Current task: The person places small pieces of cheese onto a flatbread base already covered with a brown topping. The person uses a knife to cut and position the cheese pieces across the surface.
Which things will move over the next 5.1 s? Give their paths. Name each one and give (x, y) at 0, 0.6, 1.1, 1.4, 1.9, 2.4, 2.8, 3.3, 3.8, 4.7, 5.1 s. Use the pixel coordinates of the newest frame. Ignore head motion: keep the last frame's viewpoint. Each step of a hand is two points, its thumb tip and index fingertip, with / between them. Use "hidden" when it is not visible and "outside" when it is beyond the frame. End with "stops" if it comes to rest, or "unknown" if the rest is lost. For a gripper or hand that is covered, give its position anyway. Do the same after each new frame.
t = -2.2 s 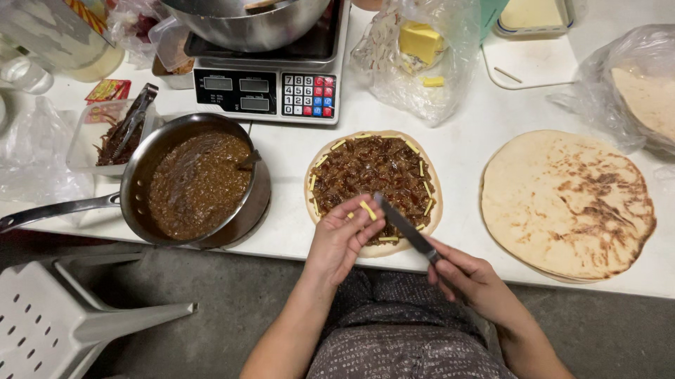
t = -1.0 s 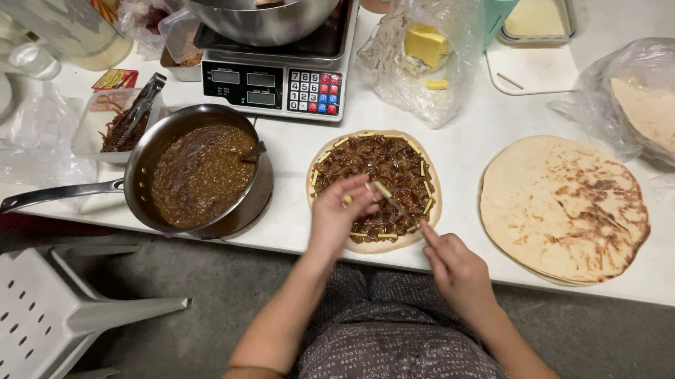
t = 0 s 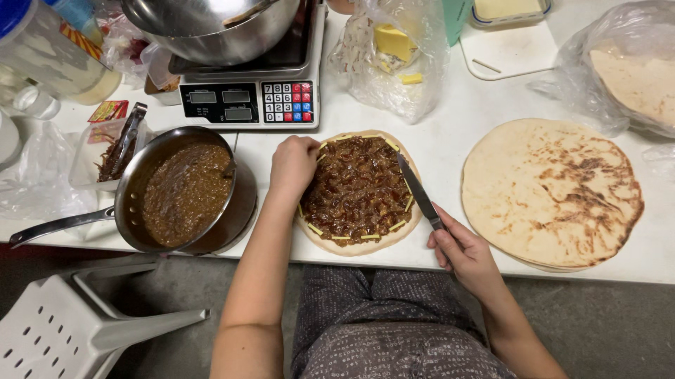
knife with gray handle: (425, 205) (394, 235) (432, 206) (436, 203) (423, 206) (395, 216) (393, 218) (395, 214) (391, 230) (420, 210) (397, 221)
narrow yellow cheese piece: hidden hidden hidden hidden hidden (353, 170) (353, 172) (356, 173) (346, 190) (339, 190) (336, 190)
left hand: (317, 148)/(318, 144) (352, 197)/(360, 186) (338, 146)/(336, 143) (340, 146)/(339, 142) (337, 154)/(345, 143) (354, 178)/(341, 144) (353, 179)/(338, 146) (353, 181)/(346, 153) (343, 195)/(346, 187) (308, 167)/(308, 165) (329, 187)/(337, 162)
right hand: (438, 236)/(433, 208) (415, 252)/(397, 232) (451, 229)/(436, 207) (455, 227)/(438, 205) (441, 234)/(430, 210) (407, 246)/(404, 213) (405, 250)/(401, 217) (408, 242)/(402, 213) (414, 253)/(400, 230) (436, 233)/(425, 209) (411, 251)/(403, 221)

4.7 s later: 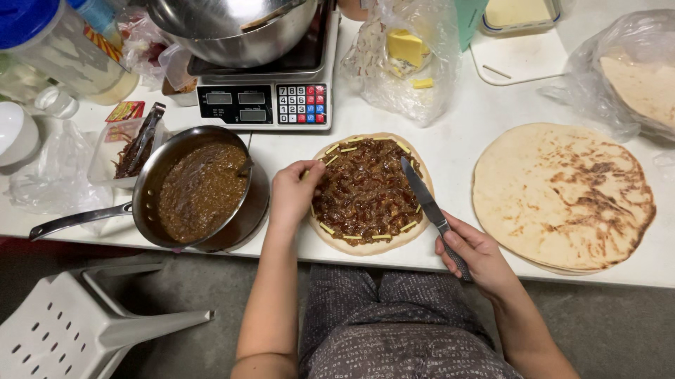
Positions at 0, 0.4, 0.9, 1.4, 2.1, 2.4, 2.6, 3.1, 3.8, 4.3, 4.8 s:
knife with gray handle: (432, 212) (408, 222) (429, 210) (452, 202) (454, 201) (450, 201) (452, 202) (453, 201) (468, 197) (460, 199) (461, 198)
narrow yellow cheese piece: (351, 191) (348, 191) (387, 226) (383, 217) (377, 203) (359, 195) (346, 190) (316, 176) stops
left hand: (321, 167)/(321, 166) (343, 186)/(350, 163) (353, 177)/(351, 162) (381, 226)/(389, 224) (364, 207)/(369, 204) (313, 196)/(309, 198) (315, 195)/(309, 198) (306, 183)/(301, 188) (418, 95)/(430, 90) (423, 82)/(429, 75) (418, 97)/(415, 81)
right hand: (449, 235)/(437, 211) (423, 252)/(415, 222) (438, 241)/(435, 211) (460, 230)/(457, 204) (462, 229)/(459, 203) (459, 230)/(455, 204) (461, 230)/(457, 204) (463, 231)/(459, 204) (474, 226)/(467, 204) (464, 229)/(459, 203) (463, 228)/(460, 201)

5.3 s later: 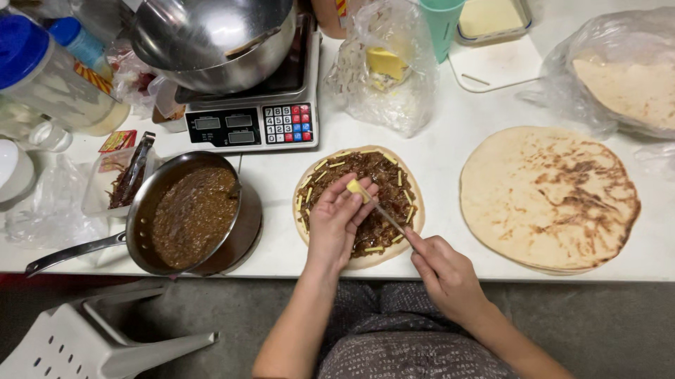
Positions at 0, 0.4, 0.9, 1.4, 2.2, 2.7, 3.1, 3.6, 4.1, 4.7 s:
knife with gray handle: (399, 227) (390, 237) (392, 239) (391, 235) (393, 234) (387, 260) (397, 257) (434, 211) stops
small yellow cheese chunk: (356, 188) (355, 203) (354, 204) (353, 205) (345, 210) (327, 236) (333, 232) (332, 164) hidden hidden
flat yellow cheese slice: hidden hidden hidden hidden hidden hidden (355, 237) (347, 158) (352, 160) (357, 162)
left hand: (358, 195)/(356, 176) (355, 210)/(352, 191) (355, 210)/(353, 193) (355, 210)/(353, 193) (342, 208)/(348, 190) (342, 231)/(349, 222) (347, 228)/(353, 222) (347, 164)/(347, 156) (357, 154)/(359, 153) (354, 151)/(353, 148)
right hand: (412, 258)/(406, 229) (409, 266)/(398, 238) (410, 267)/(399, 239) (410, 262)/(399, 235) (409, 261)/(398, 234) (414, 271)/(391, 262) (424, 270)/(404, 255) (454, 234)/(439, 213) stops

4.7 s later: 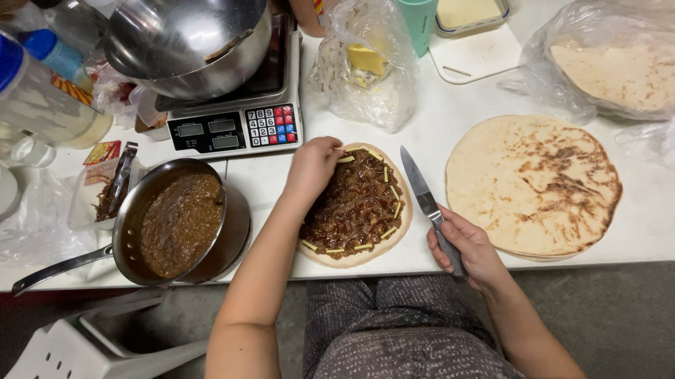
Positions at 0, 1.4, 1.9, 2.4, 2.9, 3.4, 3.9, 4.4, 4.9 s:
knife with gray handle: (427, 202) (377, 236) (377, 238) (377, 235) (380, 230) (393, 240) (400, 244) (427, 218) (436, 205)
small yellow cheese chunk: hidden (340, 207) (340, 210) (338, 214) (335, 212) (337, 207) (338, 214) (340, 193) (342, 192)
wide yellow cheese slice: hidden hidden hidden hidden (344, 210) (351, 204) (357, 198) (362, 194) (364, 184)
left hand: (340, 149)/(340, 146) (341, 211)/(341, 180) (341, 215)/(344, 185) (342, 218)/(347, 191) (343, 217)/(347, 186) (347, 207)/(354, 193) (351, 210)/(355, 205) (355, 190)/(361, 185) (362, 154)/(363, 147)
right hand: (446, 224)/(431, 205) (397, 264)/(385, 237) (398, 266)/(383, 237) (400, 262)/(385, 237) (400, 254)/(385, 230) (417, 255)/(397, 239) (423, 257)/(403, 243) (448, 240)/(433, 220) (454, 227)/(439, 210)

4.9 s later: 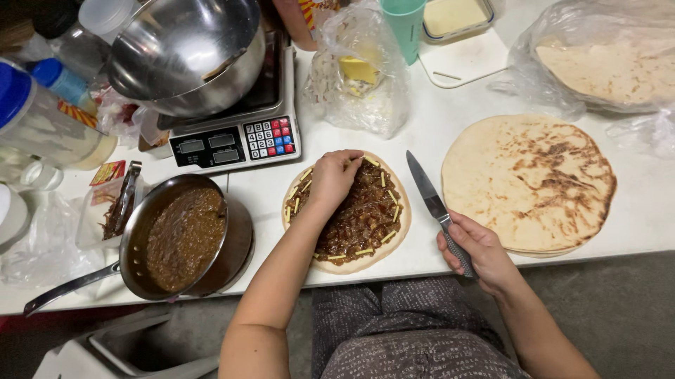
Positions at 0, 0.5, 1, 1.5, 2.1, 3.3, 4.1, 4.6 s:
knife with gray handle: (436, 206) (435, 207) (414, 220) (381, 232) (380, 234) (391, 242) (384, 259) (404, 229)
small yellow cheese chunk: (342, 198) (344, 197) (347, 195) (341, 204) (342, 207) (336, 213) (319, 239) (282, 231)
wide yellow cheese slice: (363, 190) (364, 181) (366, 171) stops
thin yellow cheese slice: hidden hidden hidden hidden hidden hidden (336, 245) (301, 228)
left hand: (359, 160)/(360, 153) (360, 174)/(369, 169) (347, 188)/(356, 174) (346, 207)/(344, 178) (345, 210)/(343, 182) (345, 212)/(352, 198) (329, 237)/(335, 231) (297, 225)/(299, 221)
right hand: (454, 227)/(439, 211) (454, 228)/(438, 212) (428, 246)/(419, 223) (398, 259)/(386, 231) (399, 261)/(386, 233) (411, 260)/(395, 242) (408, 270)/(389, 261) (430, 247)/(410, 230)

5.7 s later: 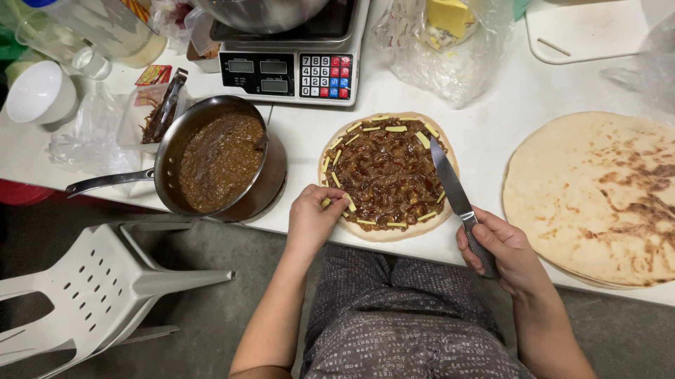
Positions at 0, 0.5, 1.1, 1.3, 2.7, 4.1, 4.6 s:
knife with gray handle: (460, 201) (455, 203) (406, 213) (403, 217) (408, 211) (473, 206) (478, 197)
small yellow cheese chunk: (326, 202) (327, 191) (366, 176) (368, 181) (367, 182) (348, 193) hidden
left hand: (345, 201)/(341, 195) (337, 197)/(340, 170) (369, 181)/(367, 147) (369, 185)/(369, 152) (371, 188)/(375, 156) (364, 194)/(372, 186) (358, 218)/(374, 202)
right hand: (478, 227)/(460, 207) (473, 231)/(457, 208) (420, 247)/(418, 216) (416, 250)/(411, 218) (422, 238)/(415, 211) (488, 233)/(474, 213) (491, 225)/(478, 207)

